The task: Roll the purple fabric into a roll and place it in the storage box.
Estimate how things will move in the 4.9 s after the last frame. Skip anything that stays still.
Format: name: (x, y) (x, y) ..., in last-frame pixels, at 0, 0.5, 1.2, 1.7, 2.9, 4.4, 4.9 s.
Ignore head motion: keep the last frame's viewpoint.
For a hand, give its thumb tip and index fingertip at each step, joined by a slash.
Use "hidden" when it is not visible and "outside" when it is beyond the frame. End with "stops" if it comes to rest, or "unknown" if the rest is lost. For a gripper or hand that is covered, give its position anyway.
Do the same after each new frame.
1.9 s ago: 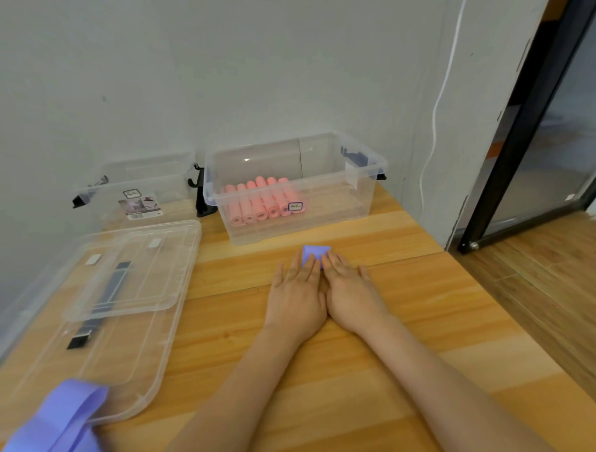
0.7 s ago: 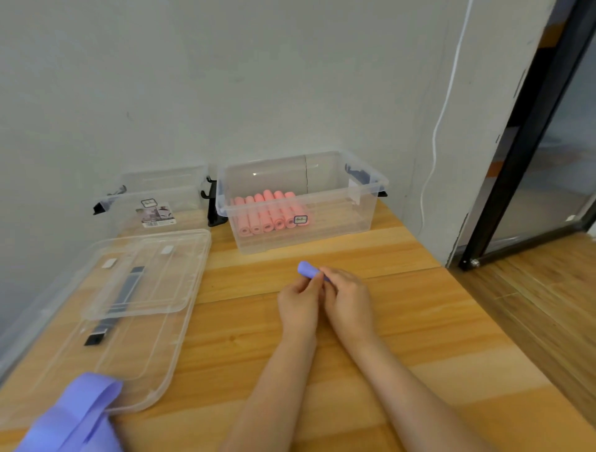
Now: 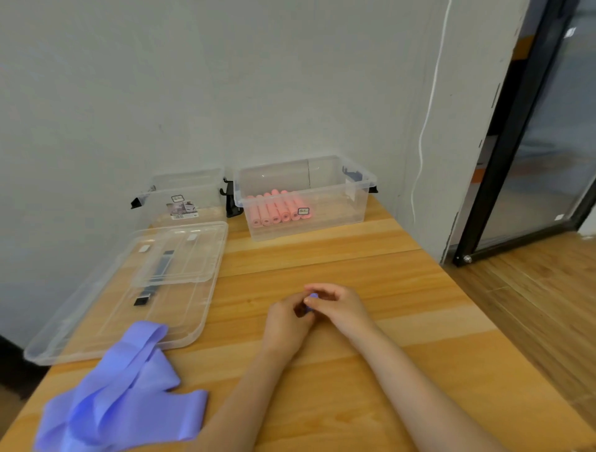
purple fabric band: (311, 301) (307, 297) (286, 283) (278, 253) (163, 133) (165, 224) (163, 227)
left hand: (313, 312)/(320, 295) (306, 312)/(315, 288) (290, 293)/(284, 278) (270, 265)/(269, 246) (160, 131)/(155, 118) (146, 182)/(134, 180) (148, 184)/(135, 180)
right hand: (305, 301)/(303, 288) (296, 301)/(303, 289) (302, 286)/(299, 272) (293, 256)/(292, 240) (161, 137)/(164, 128) (167, 219)/(165, 221) (165, 223)/(163, 227)

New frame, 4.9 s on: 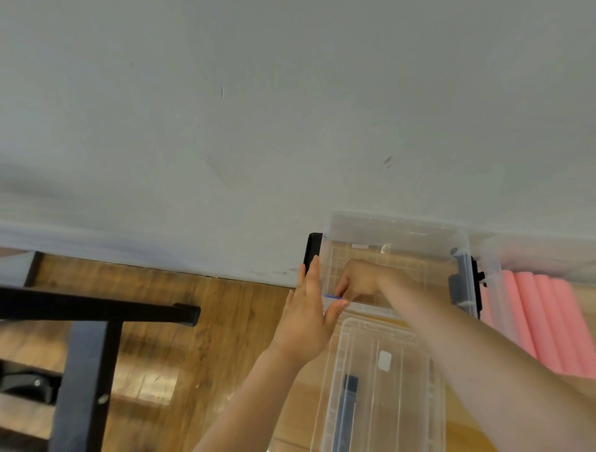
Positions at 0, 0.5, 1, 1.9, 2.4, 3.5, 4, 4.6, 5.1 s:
left hand: (349, 297)/(316, 253) (347, 298)/(314, 254) (436, 371)/(400, 307) outside outside outside outside outside outside
right hand: (339, 301)/(332, 296) (349, 269)/(342, 266) (447, 326)/(431, 310) outside outside outside outside outside outside

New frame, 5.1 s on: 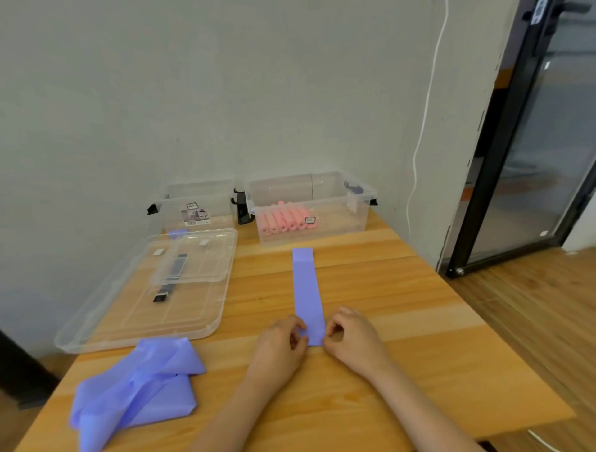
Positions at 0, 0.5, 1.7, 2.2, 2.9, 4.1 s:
purple fabric band: (307, 297) (307, 293) (305, 289) (305, 288) (305, 285) (303, 278)
right hand: (325, 339)/(327, 335) (321, 334)/(319, 336) (324, 322)/(319, 316) (325, 320)/(320, 320) (317, 321)/(316, 320) (313, 324)/(310, 313)

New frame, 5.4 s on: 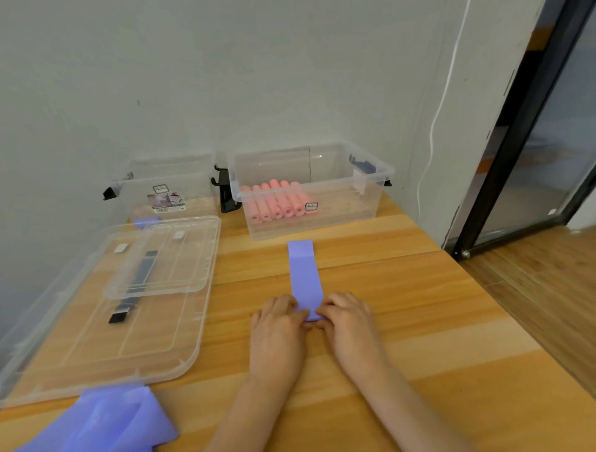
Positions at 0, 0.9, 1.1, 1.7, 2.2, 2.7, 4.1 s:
left hand: (307, 323)/(308, 326) (299, 323)/(307, 316) (298, 317)/(307, 313) (296, 303)/(298, 293) (294, 319)/(298, 308) (296, 299)/(293, 286) (290, 294)/(291, 286)
right hand: (317, 329)/(313, 324) (325, 317)/(320, 310) (325, 312)/(319, 310) (323, 304)/(317, 296) (323, 298)/(316, 292) (320, 292)/(317, 282) (314, 293)/(310, 284)

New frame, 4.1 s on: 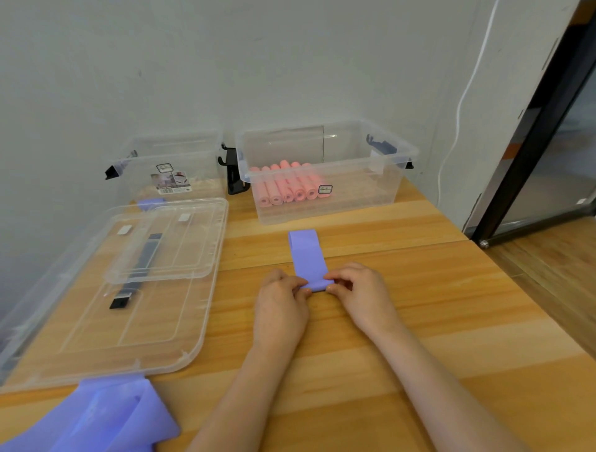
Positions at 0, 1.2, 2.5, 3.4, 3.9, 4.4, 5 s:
purple fabric band: (309, 262) (311, 268) (312, 267) (312, 271) stops
left hand: (302, 284)/(303, 275) (305, 288)/(306, 275) (297, 291)/(304, 277) (298, 290)/(304, 281) (302, 295)/(306, 291) (307, 303)/(304, 292) (303, 289)/(302, 274)
right hand: (328, 284)/(324, 274) (331, 281)/(327, 271) (330, 292)/(325, 279) (327, 284)/(323, 277) (328, 282)/(321, 281) (330, 289)/(324, 282) (330, 281)/(325, 261)

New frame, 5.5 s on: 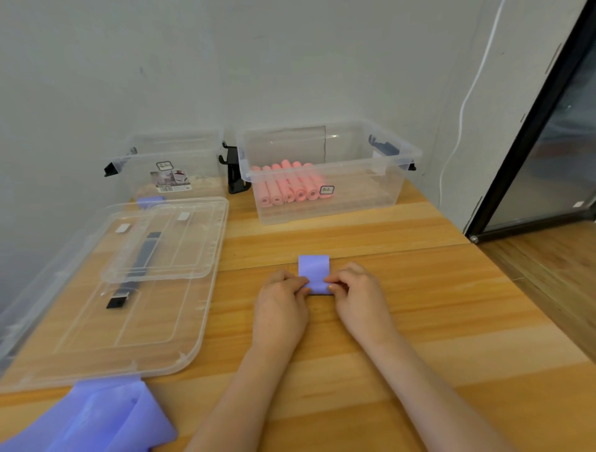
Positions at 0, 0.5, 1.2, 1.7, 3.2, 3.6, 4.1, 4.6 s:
purple fabric band: (315, 276) (313, 276) (315, 280) (315, 283) (324, 273) (316, 288) (275, 263) (271, 139)
left hand: (300, 289)/(305, 281) (302, 287)/(300, 275) (304, 286)/(301, 275) (303, 290)/(305, 279) (295, 284)/(288, 272) (320, 290)/(329, 286) (286, 253)/(295, 250) (274, 137)/(280, 133)
right hand: (335, 284)/(327, 280) (333, 282)/(325, 276) (330, 283)/(328, 279) (323, 283)/(324, 278) (338, 285)/(328, 266) (322, 312)/(323, 276) (281, 291)/(286, 279) (274, 153)/(280, 141)

